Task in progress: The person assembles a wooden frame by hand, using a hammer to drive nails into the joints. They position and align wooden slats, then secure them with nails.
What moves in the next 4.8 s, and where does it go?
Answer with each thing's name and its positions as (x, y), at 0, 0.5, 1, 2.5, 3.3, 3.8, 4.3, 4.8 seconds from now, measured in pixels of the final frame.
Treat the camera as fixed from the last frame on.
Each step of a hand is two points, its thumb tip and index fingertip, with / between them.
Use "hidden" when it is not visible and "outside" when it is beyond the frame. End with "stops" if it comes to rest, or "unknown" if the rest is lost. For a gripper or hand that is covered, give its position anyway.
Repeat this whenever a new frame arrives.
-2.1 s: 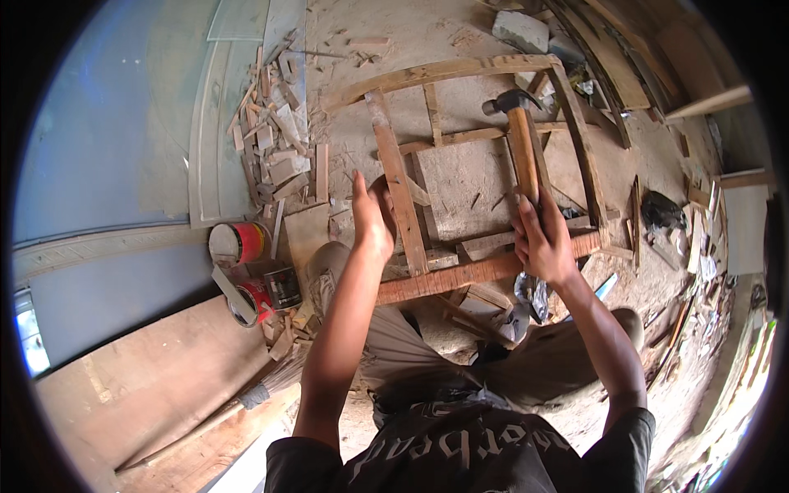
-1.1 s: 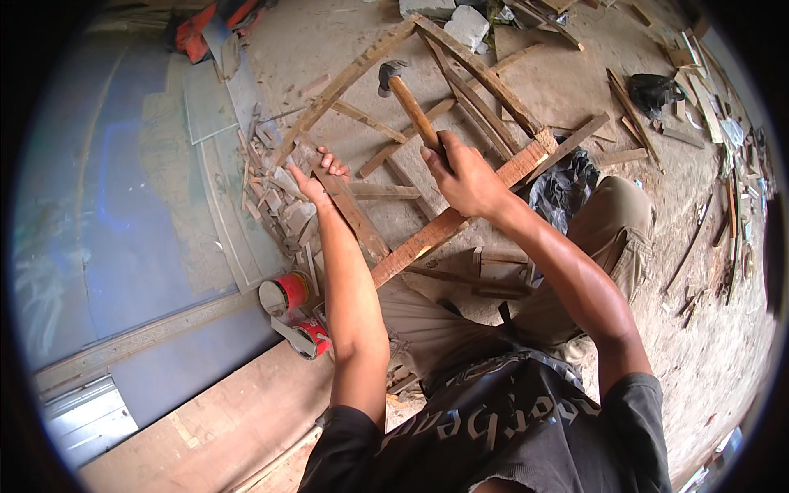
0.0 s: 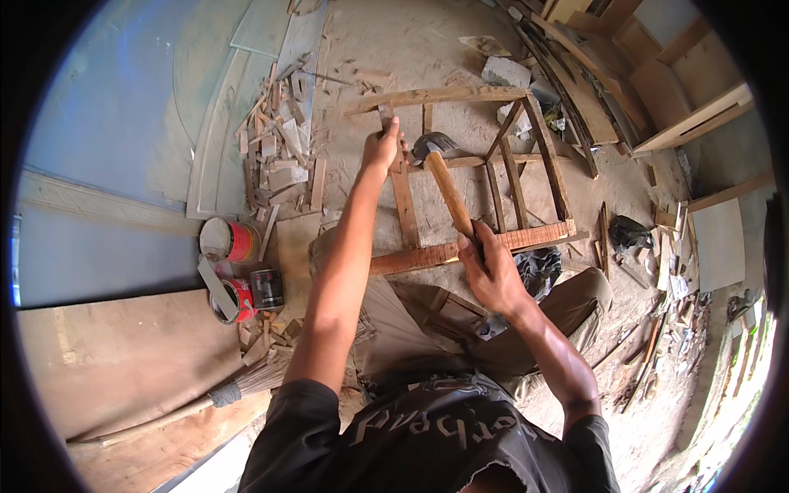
claw hammer with wooden handle: (449, 191) (478, 209) (430, 276) (391, 248) (447, 275) (450, 328) (436, 309) (438, 241)
wooden chair-like frame: (475, 176) (464, 181) (460, 179) (457, 185) (447, 198) (453, 201) (453, 195) (458, 185)
left hand: (397, 114)/(401, 134) (399, 135)/(398, 146) (402, 138)/(400, 149) (399, 137)/(394, 149) (398, 138)/(394, 154) (405, 171)/(378, 184) (404, 166)/(383, 183) (408, 206)/(402, 190)
right hand: (466, 240)/(467, 231) (485, 259)/(482, 257) (421, 293)/(431, 317) (390, 277)/(397, 302) (418, 291)/(420, 318) (429, 352)/(433, 376) (423, 344)/(427, 370) (440, 280)/(436, 307)

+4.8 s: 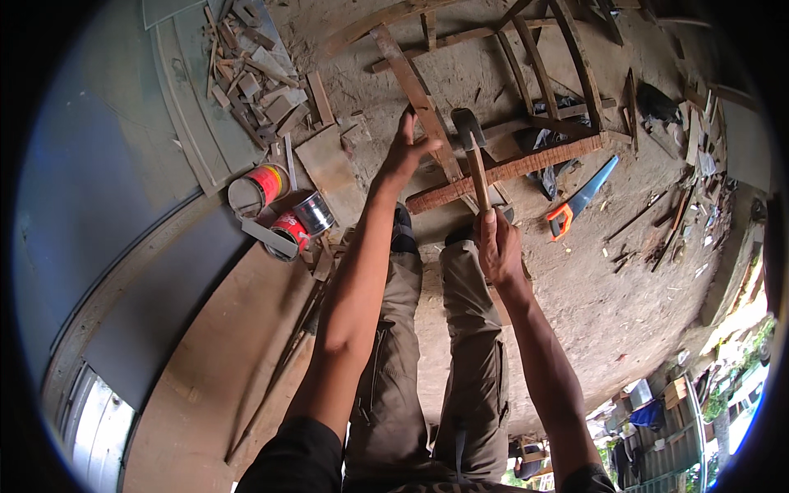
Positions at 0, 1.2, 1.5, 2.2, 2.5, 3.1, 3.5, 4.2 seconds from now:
claw hammer with wooden handle: (476, 166) (447, 180) (434, 177) (477, 179) (504, 179) (511, 177) (483, 168) (461, 151)
wooden chair-like frame: (481, 92) (481, 81) (479, 81) (487, 80) (482, 78) (492, 78) (483, 75) (483, 77)
left hand: (435, 129)/(421, 104) (451, 137)/(418, 119) (444, 136)/(410, 110) (460, 132)/(432, 123) (458, 130)/(424, 112) (467, 132)/(437, 113) (460, 131)/(425, 107) (455, 129)/(425, 104)
right hand: (485, 212)/(484, 227) (465, 207)/(476, 212) (458, 215)/(470, 223) (481, 206)/(486, 211) (489, 203)/(488, 214) (489, 212)/(489, 213) (487, 196)/(487, 219) (476, 191)/(479, 210)

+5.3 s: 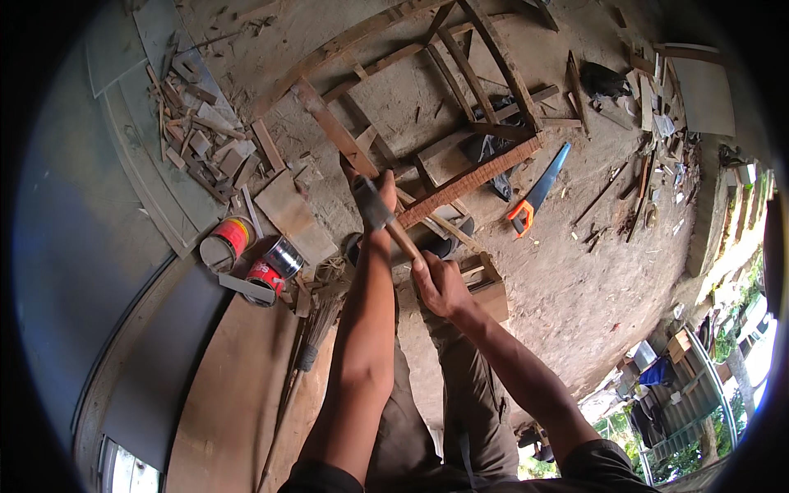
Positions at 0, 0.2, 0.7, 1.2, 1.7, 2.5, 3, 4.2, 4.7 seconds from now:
claw hammer with wooden handle: (396, 230) (422, 196) (395, 188) (385, 214) (388, 225) (382, 184) (378, 211) (375, 213) (383, 183)
right hand: (413, 259)/(423, 268) (432, 234)/(435, 248) (422, 226)/(436, 222) (420, 243)/(433, 233) (421, 248)/(428, 229) (417, 229)/(433, 210) (412, 243)/(424, 228) (410, 246)/(425, 242) (405, 232)/(421, 227)

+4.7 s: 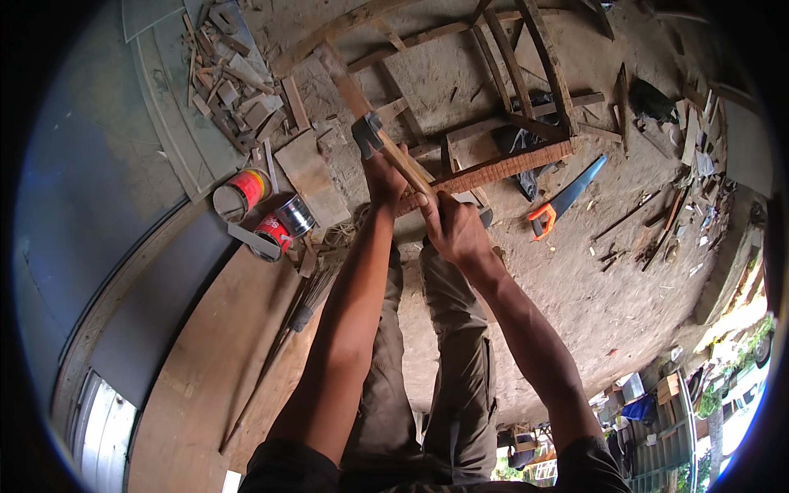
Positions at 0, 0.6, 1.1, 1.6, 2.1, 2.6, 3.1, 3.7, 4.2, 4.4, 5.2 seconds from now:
claw hammer with wooden handle: (398, 158) (395, 163) (510, 184) (498, 171) (503, 173) (500, 267) (418, 80) (463, 1) (509, 127) (452, 187) (459, 223)
wooden chair-like frame: (444, 89) (440, 87) (445, 88) (440, 97) (410, 125) (379, 171) (310, 132) (340, 78) (370, 82) (380, 78) (378, 78)
left hand: (405, 139)/(368, 124) (406, 148)/(383, 131) (368, 116)/(334, 108) (344, 46)/(308, 30) (295, 94)/(278, 94) (259, 217)/(256, 204) (251, 198)/(252, 193) (279, 157)/(285, 154) (366, 157)/(329, 130) (394, 151)/(378, 132) (379, 131)/(371, 141)
right hand: (412, 213)/(430, 210) (430, 211)/(425, 197) (486, 222)/(490, 233) (477, 184)/(466, 184) (476, 198)/(463, 207) (460, 295)/(452, 288) (415, 123)/(434, 139) (458, 37)/(479, 45) (482, 177)/(490, 172) (442, 224)/(448, 246) (442, 246)/(432, 252)

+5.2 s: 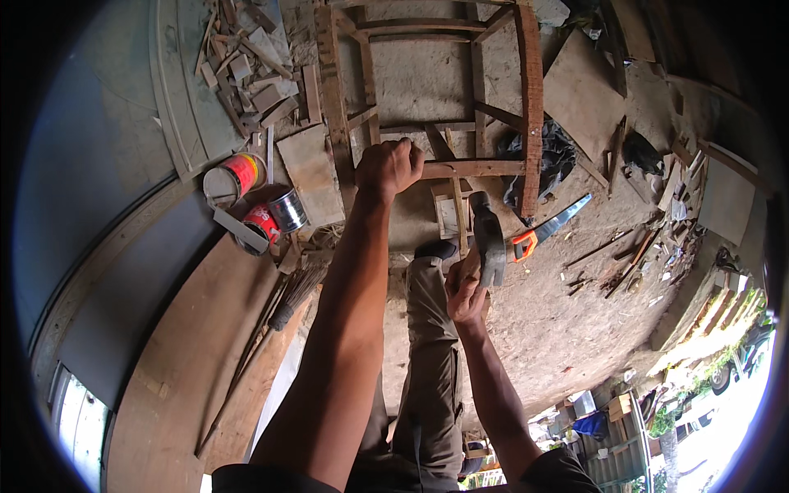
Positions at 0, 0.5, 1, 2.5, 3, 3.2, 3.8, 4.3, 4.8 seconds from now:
claw hammer with wooden handle: (481, 250) (463, 219) (492, 240) (482, 271) (468, 226) (484, 260) (509, 247) (502, 288) (474, 212)
right hand: (467, 270)/(448, 272) (464, 254)/(448, 266) (474, 265)/(456, 264) (468, 259)/(450, 273) (473, 264)/(458, 281) (460, 268)/(453, 268) (480, 283)/(462, 281) (479, 284)/(464, 285) (470, 248)/(458, 266)

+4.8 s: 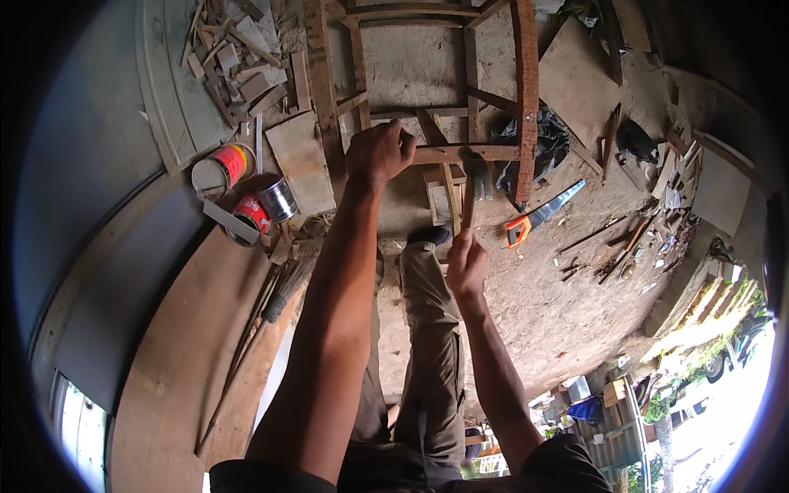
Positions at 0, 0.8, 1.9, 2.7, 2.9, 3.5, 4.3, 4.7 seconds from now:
claw hammer with wooden handle: (470, 200) (447, 220) (462, 215) (496, 221) (485, 233) (512, 252) (520, 257) (481, 250)
right hand: (466, 236)/(454, 255) (450, 253)/(445, 262) (465, 244)/(460, 263) (480, 249)/(468, 262) (466, 257)/(458, 260) (482, 280)/(461, 269) (482, 264)/(463, 264) (466, 268)/(454, 266)

